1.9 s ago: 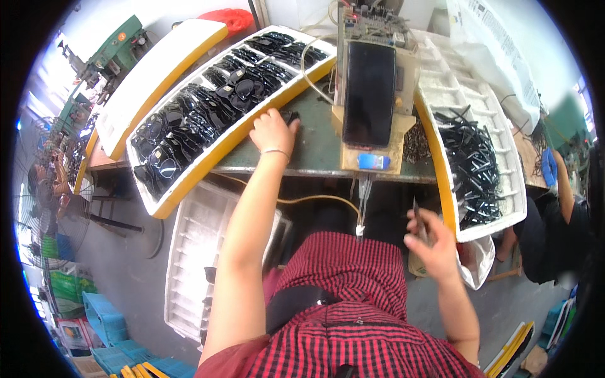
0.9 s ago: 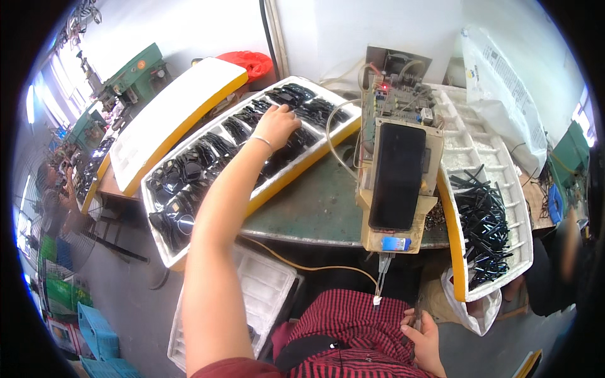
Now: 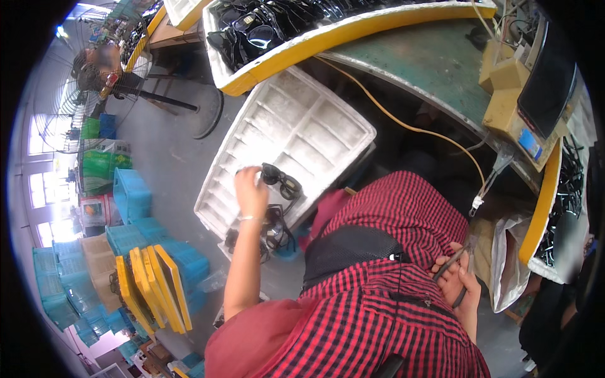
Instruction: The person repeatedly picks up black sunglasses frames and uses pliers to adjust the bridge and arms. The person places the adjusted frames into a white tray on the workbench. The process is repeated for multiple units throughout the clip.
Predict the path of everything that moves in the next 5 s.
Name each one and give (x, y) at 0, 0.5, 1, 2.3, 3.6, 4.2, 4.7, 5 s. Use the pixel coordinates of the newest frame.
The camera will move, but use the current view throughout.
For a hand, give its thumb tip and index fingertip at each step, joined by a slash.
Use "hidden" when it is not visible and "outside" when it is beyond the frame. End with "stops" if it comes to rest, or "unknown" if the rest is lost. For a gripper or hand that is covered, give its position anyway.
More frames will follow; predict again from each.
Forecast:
metal cutting pliers: (456, 267) (456, 279) (463, 272) (498, 238) (494, 240) (484, 238) (483, 259) (523, 261)
black sunglasses: (281, 181) (278, 153) (405, 254) (443, 178) (443, 177) (431, 180) (429, 205) (415, 167)
black sunglasses temple arm: hidden hidden hidden (496, 228) (498, 227) (490, 225) (489, 243) (529, 248)
left hand: (261, 179)/(263, 169) (266, 156)/(272, 149) (415, 254)/(411, 267) (462, 175)/(462, 190) (459, 171)/(464, 187) (445, 174)/(453, 191) (436, 186)/(457, 209) (417, 148)/(443, 146)
right hand: (463, 268)/(455, 245) (455, 284)/(457, 260) (450, 263)/(462, 246) (487, 225)/(485, 218) (492, 224)/(488, 217) (484, 223)/(478, 218) (497, 242)/(485, 237) (535, 250)/(529, 240)

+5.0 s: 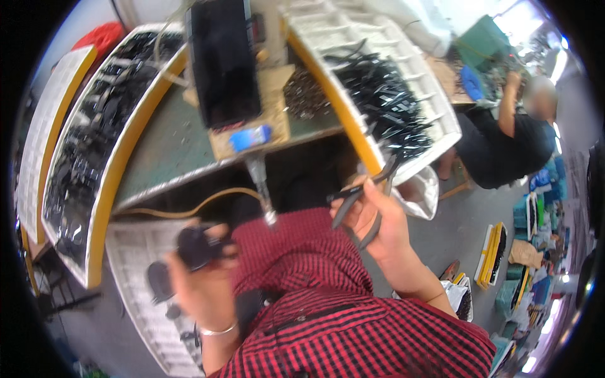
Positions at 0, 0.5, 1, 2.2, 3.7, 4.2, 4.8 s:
metal cutting pliers: (369, 200) (342, 235) (312, 251) (326, 219) (315, 241) (339, 94) (364, 207)
black sunglasses: (184, 260) (205, 255) (213, 261) (294, 265) (296, 275) (162, 192) (181, 138)
left hand: (169, 251)/(196, 220) (208, 237)/(233, 216) (222, 243)/(246, 220) (267, 238)/(305, 235) (277, 248)/(309, 255) (154, 184)/(160, 180) (135, 182)/(124, 182)
right hand: (371, 180)/(357, 181) (347, 235)/(336, 204) (327, 256)/(314, 232) (321, 238)/(311, 228) (330, 248)/(323, 228) (346, 111)/(348, 90) (356, 224)/(347, 197)

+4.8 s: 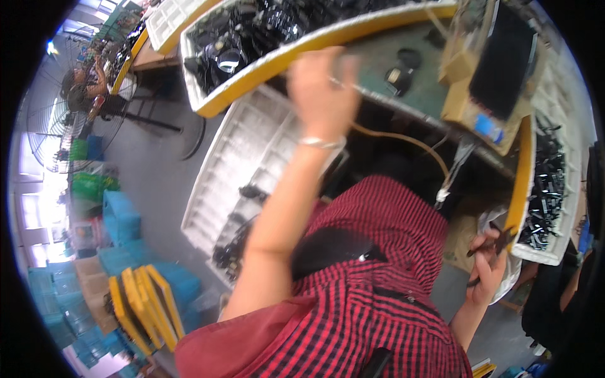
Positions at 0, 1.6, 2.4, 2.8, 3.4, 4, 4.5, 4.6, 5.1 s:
metal cutting pliers: (493, 249) (431, 258) (461, 244) (462, 215) (479, 223) (475, 233) stops
black sunglasses: hidden (249, 216) (386, 256) (400, 181) (410, 172) stops
black sunglasses temple arm: hidden hidden (457, 231) (462, 207) (474, 214) (473, 221) stops
left hand: (341, 66)/(328, 57) (262, 227)/(264, 218) (410, 230)/(409, 241) (415, 186)/(421, 179) (425, 165)/(434, 171) (424, 166)/(434, 171) stops
right hand: (479, 256)/(487, 231) (433, 258)/(425, 243) (443, 241)/(443, 239) (449, 210)/(445, 209) (462, 211)/(460, 205) (460, 218)/(459, 211) stops

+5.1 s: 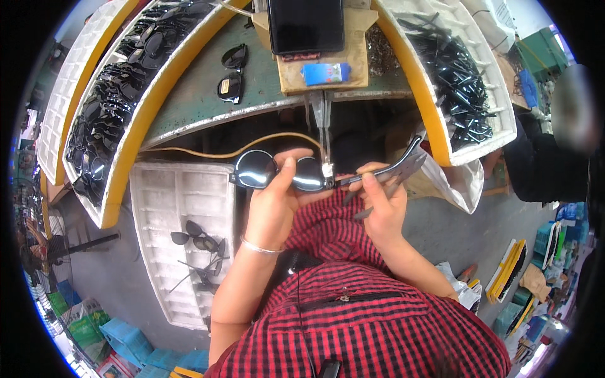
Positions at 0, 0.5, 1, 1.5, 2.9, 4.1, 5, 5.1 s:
metal cutting pliers: (392, 177) (378, 205) (471, 82) (358, 230) (377, 179) (368, 183) (369, 213) (369, 211)
black sunglasses: (281, 172) (270, 208) (265, 201) (252, 162) (330, 233) (338, 235) (344, 247) (345, 248)
black sunglasses temple arm: (384, 170) (369, 190) hidden hidden hidden hidden hidden hidden
left hand: (289, 158)/(309, 153) (268, 190)/(295, 181) (233, 169)/(284, 161) (184, 128)/(280, 97) (312, 190)/(350, 203) (315, 189)/(355, 206) (331, 201)/(367, 224) (334, 200)/(369, 223)
right hand: (368, 176)/(363, 169) (375, 185)/(368, 183) (472, 65)/(460, 70) (365, 238)/(357, 199) (367, 198)/(362, 182) (359, 210)/(348, 193) (384, 222)/(381, 195) (389, 220)/(383, 195)

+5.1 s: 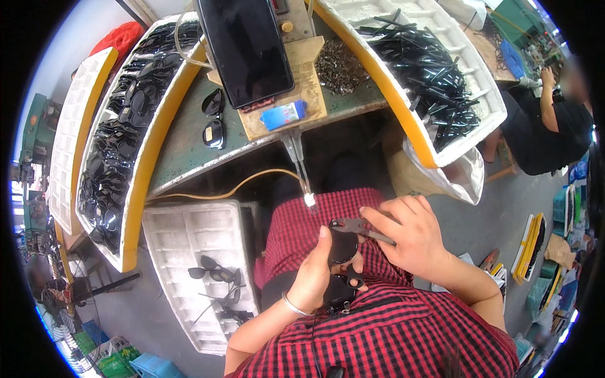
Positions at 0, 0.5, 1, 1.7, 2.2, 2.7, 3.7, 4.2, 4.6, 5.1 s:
metal cutting pliers: (359, 229) (366, 227) (374, 230) (382, 209) (383, 227) (381, 226) (360, 230) (385, 104) (385, 110) (389, 234)
black sunglasses: (340, 266) (343, 270) (348, 274) (332, 269) (333, 253) (333, 254) (342, 267) (338, 267) (192, 158) (214, 123)
left hand: (321, 225)/(362, 240) (329, 227)/(360, 244) (343, 242)/(368, 251) (312, 229)/(352, 239) (305, 216)/(344, 215) (304, 217)/(343, 213) (319, 230)/(358, 238) (314, 229)/(358, 238) (180, 134)/(192, 140) (173, 132)/(159, 140)
right hand: (381, 234)/(370, 212) (380, 242)/(366, 217) (388, 248)/(368, 223) (381, 234)/(369, 219) (377, 248)/(369, 231) (377, 246)/(368, 228) (376, 235)/(365, 216) (401, 124)/(393, 98) (389, 128)/(386, 96) (380, 246)/(370, 225)

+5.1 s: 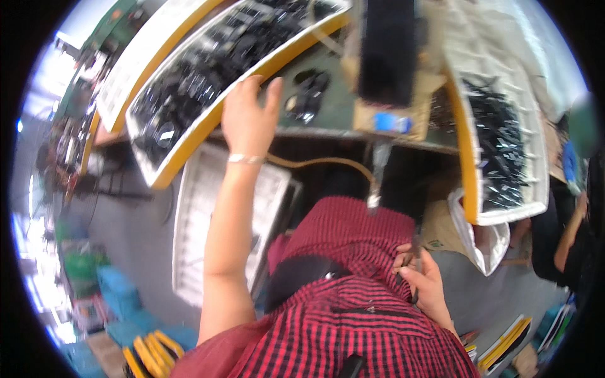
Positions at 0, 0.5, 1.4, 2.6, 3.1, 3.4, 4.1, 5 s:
metal cutting pliers: (416, 263) (390, 255) (395, 266) (430, 217) (433, 220) (435, 219) (435, 220) (439, 237)
black sunglasses: hidden (231, 224) (215, 288) (339, 192) (338, 190) (337, 192) (336, 192) (323, 237)
left hand: (276, 85)/(256, 85) (224, 225)/(220, 231) (199, 267)/(218, 270) (349, 182)/(368, 186) (351, 180)/(370, 184) (348, 180)/(367, 184) (348, 182)/(366, 184) (328, 221)/(356, 216)
right hand: (405, 269)/(403, 248) (384, 271)/(378, 247) (387, 281)/(372, 265) (404, 213)/(404, 206) (407, 214)/(407, 207) (408, 214)/(407, 207) (408, 216)/(408, 208) (419, 233)/(415, 224)

